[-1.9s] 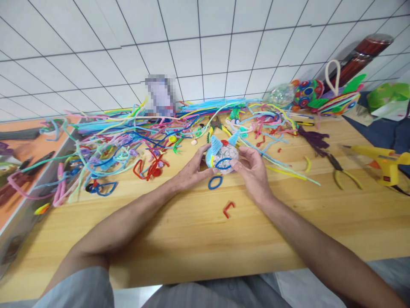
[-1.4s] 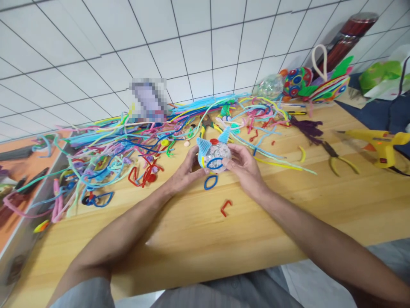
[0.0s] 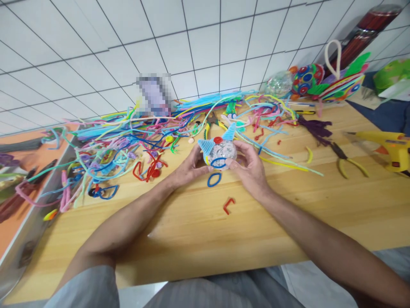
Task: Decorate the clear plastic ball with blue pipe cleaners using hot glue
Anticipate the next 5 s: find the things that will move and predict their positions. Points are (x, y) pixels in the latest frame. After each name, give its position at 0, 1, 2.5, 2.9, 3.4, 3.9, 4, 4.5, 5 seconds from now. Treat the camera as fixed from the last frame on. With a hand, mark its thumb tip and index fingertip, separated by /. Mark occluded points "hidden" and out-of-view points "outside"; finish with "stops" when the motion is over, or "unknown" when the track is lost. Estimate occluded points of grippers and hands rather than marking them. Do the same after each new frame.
blue pipe cleaner loop: (218, 163) (219, 163) (233, 167) (246, 172) stops
yellow hot glue gun: (391, 144) (391, 144) (391, 144) (391, 144) (387, 138) (265, 169) (249, 171) (238, 172) (238, 173)
right hand: (224, 159)/(231, 143) (224, 158)/(232, 142) (233, 161)/(239, 163) (334, 152)/(342, 160) (363, 142)/(391, 155) (264, 171)/(264, 164) (255, 173)/(250, 168) (248, 174)/(239, 167) (249, 174)/(238, 166)

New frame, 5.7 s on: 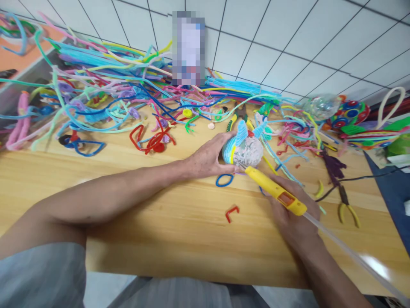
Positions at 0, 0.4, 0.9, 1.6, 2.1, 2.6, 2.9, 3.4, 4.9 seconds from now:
yellow hot glue gun: (275, 191) (276, 194) (265, 196) stops

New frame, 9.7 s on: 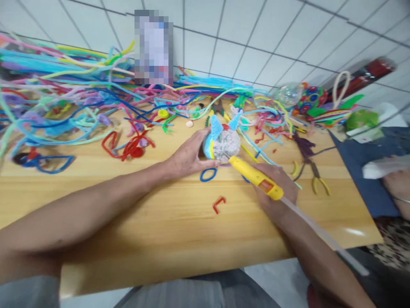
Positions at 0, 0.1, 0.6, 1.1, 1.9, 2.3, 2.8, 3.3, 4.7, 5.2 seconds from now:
blue pipe cleaner loop: (246, 178) (246, 178) (246, 178) (246, 178) (247, 173) (248, 176) (255, 176) (237, 166) (225, 157) (227, 157)
yellow hot glue gun: (256, 177) (277, 171) (371, 181) (349, 179) stops
left hand: (219, 167)/(216, 131) (218, 165)/(215, 130) (221, 167)/(214, 137) (221, 167)/(215, 131) (218, 167)/(218, 130) (218, 167)/(218, 130) (220, 167)/(218, 130) (221, 169)/(224, 133) stops
right hand: (251, 176)/(249, 167) (265, 171)/(267, 162) (346, 178)/(350, 185) (342, 190)/(356, 205) (247, 170)/(245, 167) (248, 171)/(246, 169) (253, 170)/(258, 173) (234, 167)/(237, 161) (233, 155)/(233, 153) (235, 154)/(234, 153)

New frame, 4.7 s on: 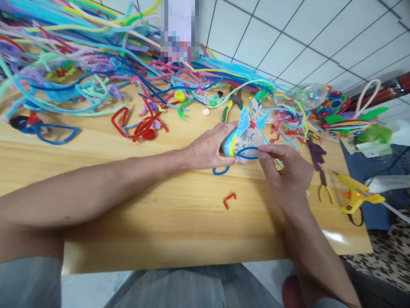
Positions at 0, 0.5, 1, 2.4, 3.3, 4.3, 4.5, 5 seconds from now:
left hand: (242, 166)/(247, 128) (241, 168)/(246, 129) (239, 160)/(245, 129) (234, 161)/(240, 131) (234, 162)/(240, 135) (232, 166)/(238, 135) (232, 164)/(239, 135) (234, 166)/(242, 134)
right hand: (256, 152)/(256, 149) (258, 151)/(257, 150) (259, 151)/(255, 150) (258, 144)/(257, 133) (260, 146)/(256, 134) stops

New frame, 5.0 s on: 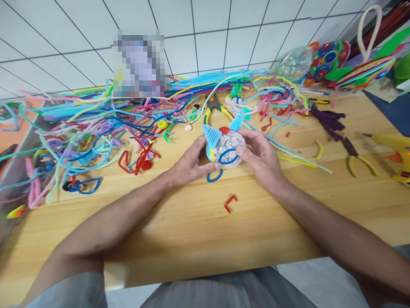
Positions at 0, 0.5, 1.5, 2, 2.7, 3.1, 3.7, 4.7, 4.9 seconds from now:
right hand: (233, 147)/(236, 134) (233, 149)/(236, 135) (234, 150)/(237, 135) (234, 152)/(238, 135) (234, 152)/(241, 137) (231, 153)/(244, 138) (232, 155)/(245, 140) (231, 151)/(240, 137) (231, 150)/(239, 137)

